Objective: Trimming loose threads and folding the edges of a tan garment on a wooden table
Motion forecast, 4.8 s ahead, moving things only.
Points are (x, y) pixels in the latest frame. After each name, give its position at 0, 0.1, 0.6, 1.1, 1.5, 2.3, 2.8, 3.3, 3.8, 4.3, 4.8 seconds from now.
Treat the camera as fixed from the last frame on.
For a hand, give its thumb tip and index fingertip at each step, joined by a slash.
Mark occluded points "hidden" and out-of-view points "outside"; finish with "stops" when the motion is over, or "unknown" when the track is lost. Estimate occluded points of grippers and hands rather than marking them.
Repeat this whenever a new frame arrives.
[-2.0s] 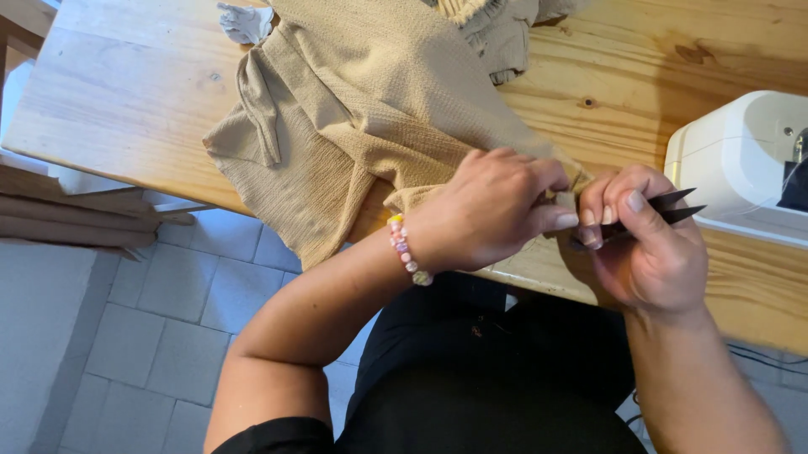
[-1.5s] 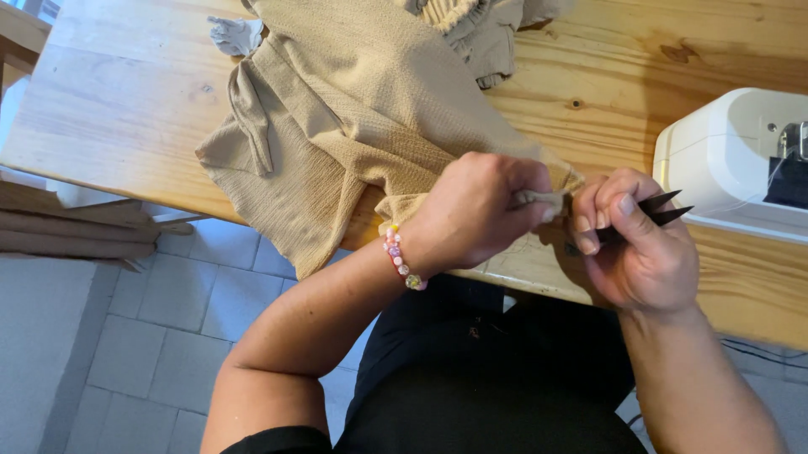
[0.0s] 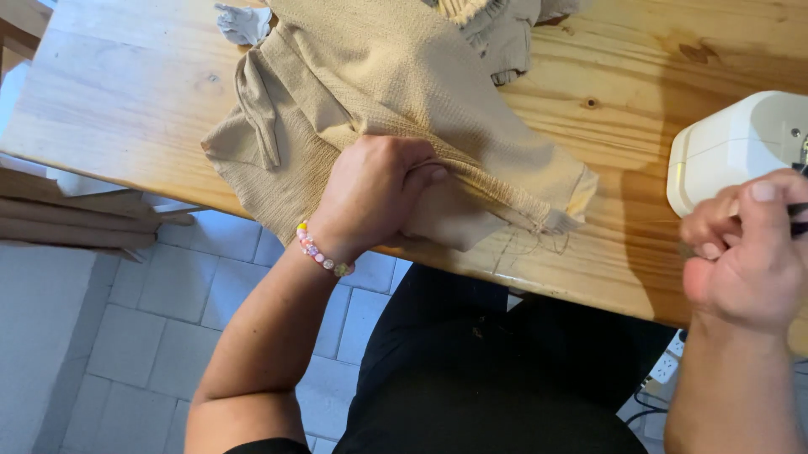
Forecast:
black thread snips: (795, 219) (795, 202) (648, 205) (638, 200) (595, 269) (615, 273) (595, 263) (645, 248) (608, 249) (600, 258) (616, 247)
left hand: (443, 172)/(415, 186) (444, 176)/(420, 184) (432, 194)/(410, 208) (537, 212)/(523, 219) (535, 207)/(496, 222) (531, 202)/(488, 214) (540, 204)/(509, 225) (541, 204)/(526, 221) (540, 194)/(526, 210) (549, 201)/(528, 219) (548, 211)/(539, 222)
right hand: (745, 187)/(744, 211) (736, 199)/(759, 185) (597, 201)/(598, 201) (590, 183)/(589, 180) (553, 227)/(545, 223) (559, 232)/(561, 229) (570, 220)/(557, 223) (587, 231)/(591, 219) (579, 220)/(577, 234) (577, 215)/(563, 214) (572, 232)/(578, 240)

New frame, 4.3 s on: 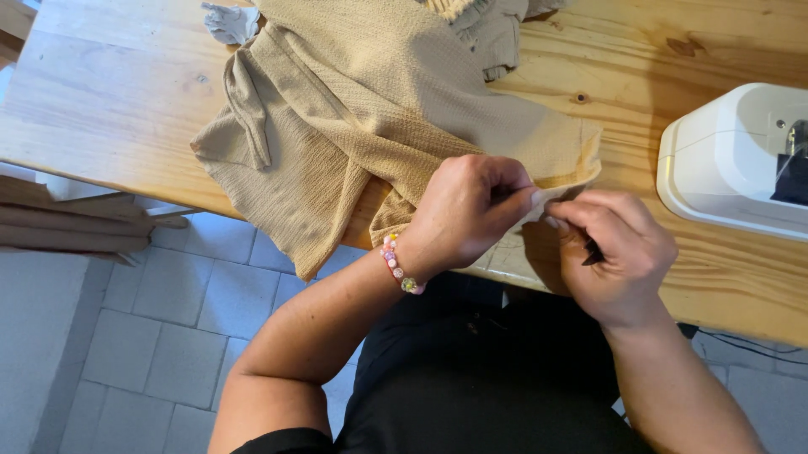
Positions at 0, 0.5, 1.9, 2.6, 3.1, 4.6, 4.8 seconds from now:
black thread snips: (591, 251) (605, 239) (628, 209) (630, 204) (635, 200) (593, 270) (600, 271)
left hand: (539, 195)/(518, 213) (538, 205)/(530, 216) (497, 221)/(490, 217) (497, 212)/(506, 220) (450, 217)/(521, 187) (532, 224)/(518, 237) (532, 225)/(521, 236)
right hand: (567, 208)/(554, 208) (562, 225)/(568, 234) (574, 209)/(577, 210) (585, 196)/(586, 197) (593, 193)/(594, 187) (558, 228)/(550, 230) (561, 234)/(562, 234)

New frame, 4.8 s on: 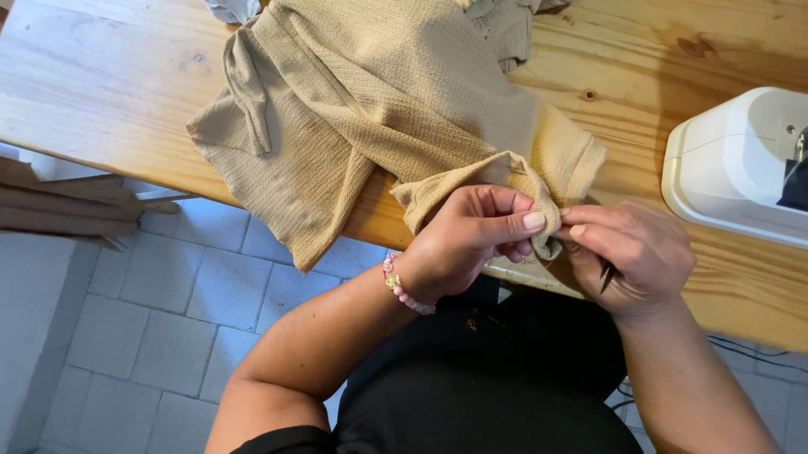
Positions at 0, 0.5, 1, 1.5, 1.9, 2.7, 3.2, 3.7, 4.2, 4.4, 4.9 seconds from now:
black thread snips: (607, 272) (610, 270) (624, 225) (638, 244) (613, 241) (632, 261) (619, 267) (642, 254) (611, 253) (622, 249) (628, 241)
left hand: (540, 223)/(527, 234) (537, 218)/(530, 224) (532, 214)/(573, 171) (543, 197)/(533, 210) (549, 228)/(541, 213) (548, 209)/(539, 218) (546, 209)/(548, 221) (550, 212)/(537, 223) (557, 217)/(541, 228) (560, 220)/(545, 229) (556, 211)/(546, 218)
right hand: (569, 234)/(570, 233) (571, 230)/(570, 232) (579, 215)/(570, 215) (577, 211)/(588, 199) (578, 207)/(576, 209) (584, 224)/(595, 214) (572, 219)/(577, 215) (602, 223)/(596, 227) (579, 214)/(573, 224) (589, 216)/(586, 229) (562, 237)/(594, 218)

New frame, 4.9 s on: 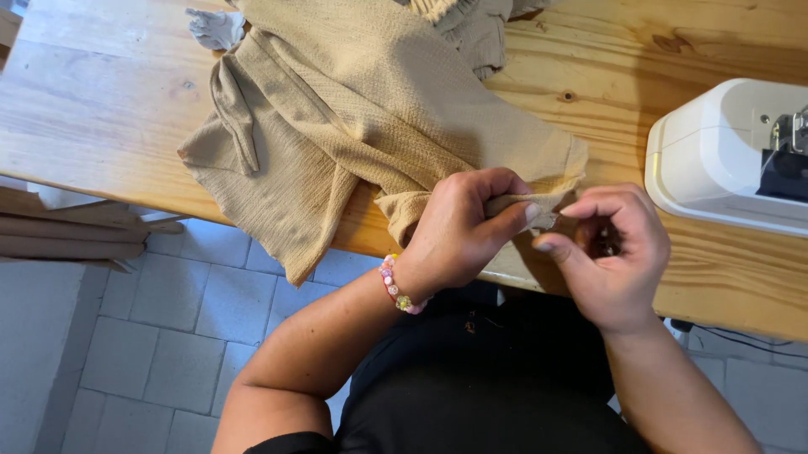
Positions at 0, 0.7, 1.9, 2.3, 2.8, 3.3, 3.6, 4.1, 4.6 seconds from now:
black thread snips: (606, 237) (591, 232) (592, 234) (600, 230) (596, 219) (568, 216) (613, 192) (589, 199) (601, 248)
left hand: (534, 211)/(525, 218) (553, 245)/(548, 247) (520, 211)/(528, 213) (530, 211)/(536, 219) (542, 226)/(539, 227) (534, 229)/(531, 228) (521, 225)/(524, 221) (516, 215)/(506, 229) (521, 205)/(510, 222)
right hand: (542, 237)/(573, 216) (567, 199)/(592, 209) (532, 227)/(553, 198) (540, 206)/(560, 212) (560, 201)/(587, 206) (545, 184)/(570, 200) (578, 164)/(601, 176) (547, 199)/(542, 192) (543, 219)/(551, 201)

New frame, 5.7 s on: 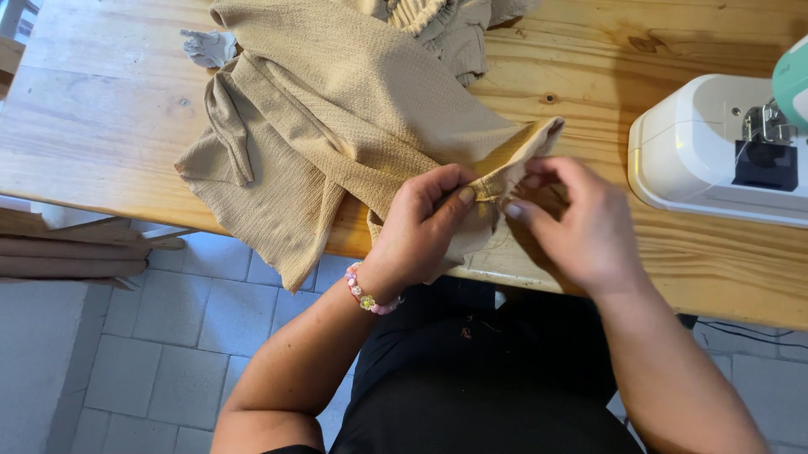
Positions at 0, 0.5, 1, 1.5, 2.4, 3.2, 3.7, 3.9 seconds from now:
tan textured garment: (357, 131) (353, 133) (350, 135) (351, 123) (359, 120) (418, 96) (372, 119) (377, 117)
black thread snips: hidden (616, 208) (599, 231) (562, 269) (561, 250) (563, 268) (546, 239) (558, 249)
left hand: (473, 194)/(481, 202) (448, 190)/(451, 194) (470, 200)/(464, 212) (516, 214)/(518, 221) (516, 211)/(524, 212) (528, 234)/(535, 234) (519, 224)/(523, 219) (519, 222)/(512, 227)
right hand: (515, 202)/(532, 175) (583, 190)/(578, 201) (553, 198)/(554, 199) (528, 230)/(520, 231) (523, 223)/(535, 225) (571, 273)/(549, 219) (541, 236)/(535, 216) (540, 233)/(531, 218)

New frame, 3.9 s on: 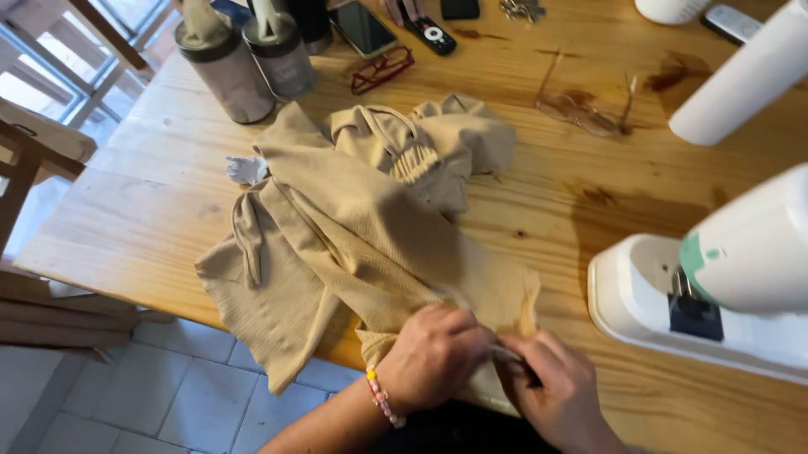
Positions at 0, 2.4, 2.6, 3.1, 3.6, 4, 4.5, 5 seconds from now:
tan textured garment: (372, 240) (347, 232) (400, 228) (535, 318) (476, 230) (408, 233) (420, 240) (418, 228)
black thread snips: (524, 371) hidden (579, 324) (599, 333) (631, 346) (555, 383) (547, 436) (574, 351)
left hand: (488, 343)/(482, 347) (336, 259)/(299, 180) (348, 185)/(355, 141) outside (439, 228)/(436, 203) (493, 418)/(526, 407) (505, 393)/(511, 357) (383, 282)/(405, 269)

